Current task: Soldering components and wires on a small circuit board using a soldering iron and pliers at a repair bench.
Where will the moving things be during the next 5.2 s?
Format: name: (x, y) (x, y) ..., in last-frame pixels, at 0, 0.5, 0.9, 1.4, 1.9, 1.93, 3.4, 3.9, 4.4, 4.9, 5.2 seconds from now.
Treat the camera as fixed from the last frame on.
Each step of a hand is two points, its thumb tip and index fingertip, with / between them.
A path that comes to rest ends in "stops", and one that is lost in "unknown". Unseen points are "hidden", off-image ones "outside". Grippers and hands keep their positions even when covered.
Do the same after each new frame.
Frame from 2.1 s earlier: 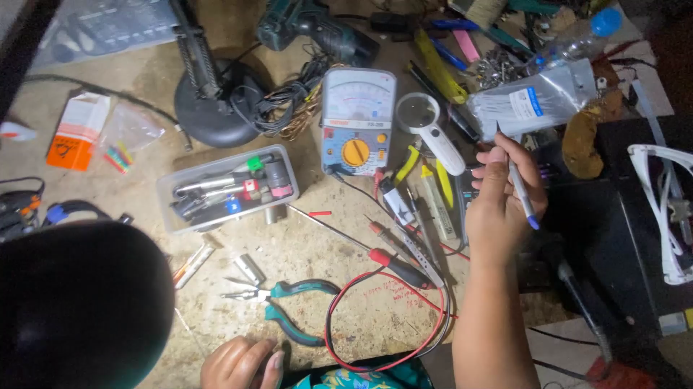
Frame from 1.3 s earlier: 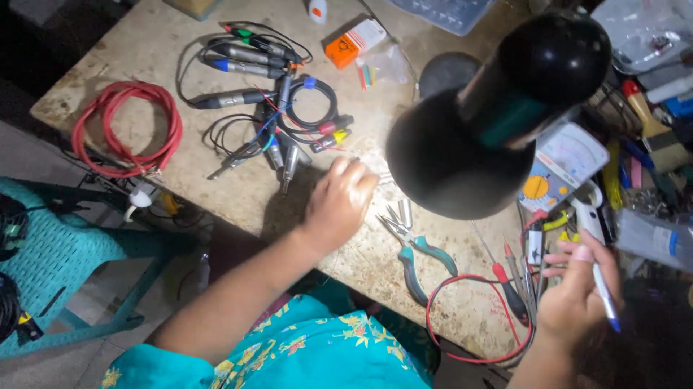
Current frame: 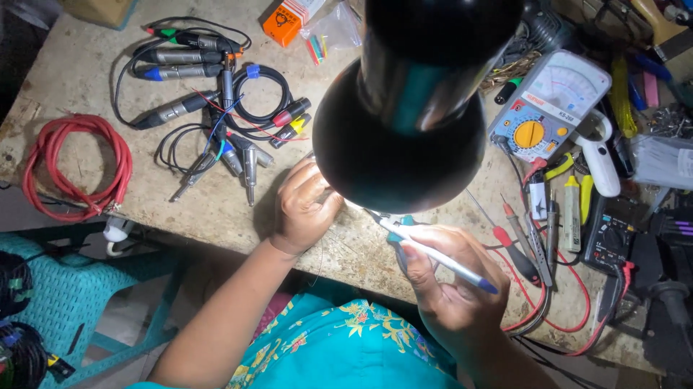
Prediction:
white craft knife with blue end: (433, 253) (408, 240) (406, 245) (406, 251) (421, 235) (423, 233) (414, 250) (397, 237) (384, 232) (445, 226) (439, 233)
left hand: (341, 181)/(342, 172) (337, 178)/(336, 185) (335, 180)/(339, 184) (335, 182)/(340, 185) (330, 179)/(340, 183) (330, 179)/(340, 183) (339, 189)/(346, 188) (342, 187)/(342, 188) (350, 192)/(345, 187) (335, 181)/(336, 181) (337, 184)/(339, 188)
right hand: (407, 251)/(413, 238) (388, 235)/(393, 227) (385, 242)/(388, 232) (386, 245)/(388, 237) (403, 233)/(401, 220) (405, 231)/(401, 221) (394, 242)/(391, 231) (377, 228)/(380, 223) (362, 220)/(365, 216) (437, 225)/(424, 218) (425, 234)/(416, 224)

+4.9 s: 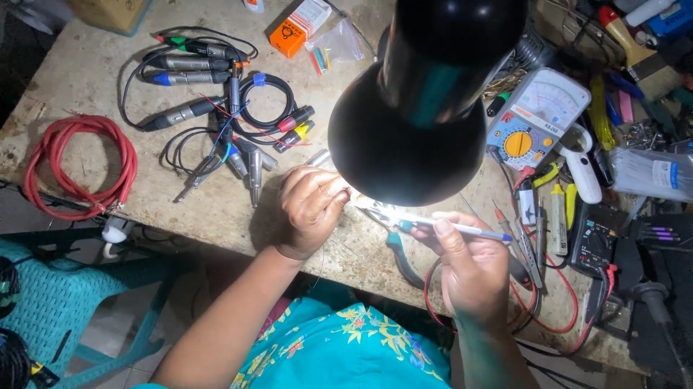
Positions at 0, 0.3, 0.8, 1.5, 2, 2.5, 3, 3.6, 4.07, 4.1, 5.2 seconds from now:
white craft knife with blue end: (449, 225) (444, 231) (412, 238) (459, 242) (493, 259) (471, 259) (462, 250) (460, 229) (428, 226) (428, 226) (424, 221)
left hand: (344, 182)/(346, 182) (347, 185)/(348, 189) (347, 188)/(350, 192) (333, 174)/(330, 168) (320, 104)/(320, 97) (387, 220)/(394, 202) (382, 215)/(395, 207) (392, 222)/(401, 207) (389, 214)/(400, 206) (388, 213)/(400, 205) (378, 212)/(389, 203)
right hand: (442, 224)/(429, 218) (431, 232)/(422, 223) (392, 238)/(394, 226) (456, 244)/(448, 234) (485, 256)/(476, 249) (462, 258)/(457, 249) (451, 247)/(449, 239) (446, 227)/(439, 216) (419, 223)/(409, 213) (419, 224)/(409, 213) (403, 216)/(408, 208)

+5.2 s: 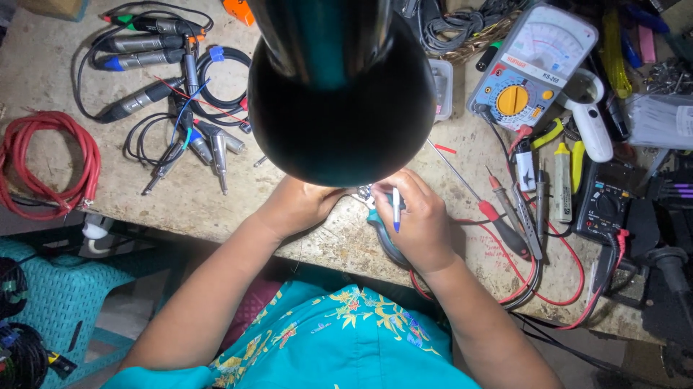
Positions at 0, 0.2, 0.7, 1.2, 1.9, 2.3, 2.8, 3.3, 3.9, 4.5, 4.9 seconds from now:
white craft knife with blue end: (396, 197) (397, 196) (431, 211) (416, 239) (417, 220) (424, 217) (456, 195) hidden hidden hidden hidden
left hand: (350, 190)/(360, 180) (356, 188)/(379, 182) (353, 188)/(371, 184) (350, 188)/(371, 183) (351, 187)/(371, 183) (351, 190)/(370, 185) (351, 192)/(369, 186) (357, 200)/(361, 188) (350, 198)/(354, 192) (350, 206)/(363, 187) (359, 200)/(367, 185)
right hand: (374, 192)/(378, 184) (376, 193)/(377, 184) (418, 207)/(409, 191) (403, 236)/(406, 230) (409, 214)/(408, 215) (414, 211)/(410, 215) (446, 202)/(452, 191) (395, 183)/(373, 174) (369, 167)/(345, 165) (371, 172)/(358, 163) (388, 200)/(387, 179)

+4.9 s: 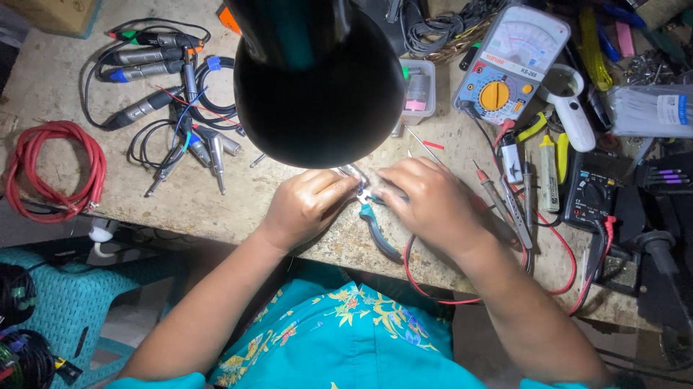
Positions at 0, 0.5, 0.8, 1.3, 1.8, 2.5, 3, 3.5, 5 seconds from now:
small metal connector piece: (361, 190) (363, 188) (363, 185) (358, 190) (358, 185) (358, 188) (359, 186) (357, 184) (351, 175)
left hand: (351, 194)/(358, 179) (349, 191)/(351, 186) (354, 194)/(357, 180) (352, 192)/(352, 186) (352, 191)/(353, 184) (353, 192)/(351, 193) (354, 193)/(349, 192) (353, 193)/(348, 190) (347, 171)/(352, 164)
right hand: (379, 193)/(378, 174) (377, 196)/(375, 186) (382, 193)/(370, 182) (379, 189)/(361, 187) (378, 186)/(363, 181) (377, 186)/(361, 176) (377, 188)/(365, 180) (367, 196)/(360, 180) (374, 222)/(386, 209)

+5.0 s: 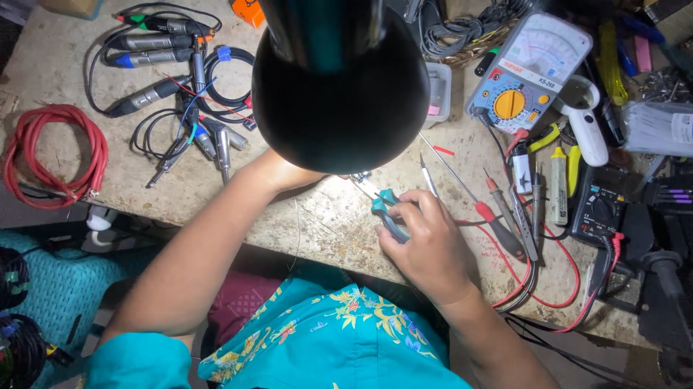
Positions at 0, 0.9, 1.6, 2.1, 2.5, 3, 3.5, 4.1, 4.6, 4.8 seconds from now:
small metal connector piece: (358, 177) (358, 178) (367, 189) (365, 187) (366, 181) (362, 182) (355, 178) (362, 180) stops
left hand: (355, 174)/(360, 166) (354, 169)/(362, 165) (363, 189)/(369, 183) (364, 187)/(366, 184) (359, 190)/(356, 190) (359, 188)/(358, 187) (355, 188)/(355, 166) (353, 186)/(357, 165) (311, 166)/(303, 153) (301, 167)/(294, 163)
right hand: (379, 227)/(393, 215) (374, 226)/(393, 227) (373, 231)/(393, 232) (391, 185)/(391, 177) (380, 176)/(367, 163) (371, 176)/(363, 167) (368, 179)/(358, 169) (373, 177)/(365, 168) (368, 177)/(362, 166) (365, 177)/(361, 167)

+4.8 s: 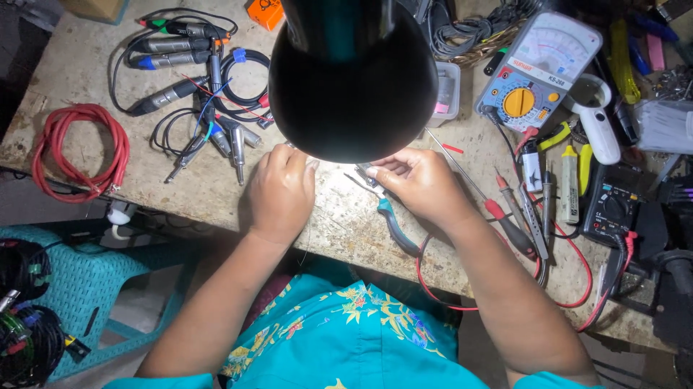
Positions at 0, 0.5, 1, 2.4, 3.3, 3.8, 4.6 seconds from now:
black soldering iron: (682, 278) (682, 278) (682, 278) outside outside outside outside
thin solder wire: (310, 227) (305, 259) hidden hidden hidden hidden hidden
left hand: (311, 165)/(305, 161) (323, 162)/(325, 145) (362, 196)/(356, 196) (362, 202)/(361, 188) (368, 196)/(362, 193) (368, 196)/(360, 190) (363, 201)/(368, 184)
right hand: (373, 174)/(369, 165) (378, 168)/(372, 164) (381, 166)/(372, 162) outside outside outside outside

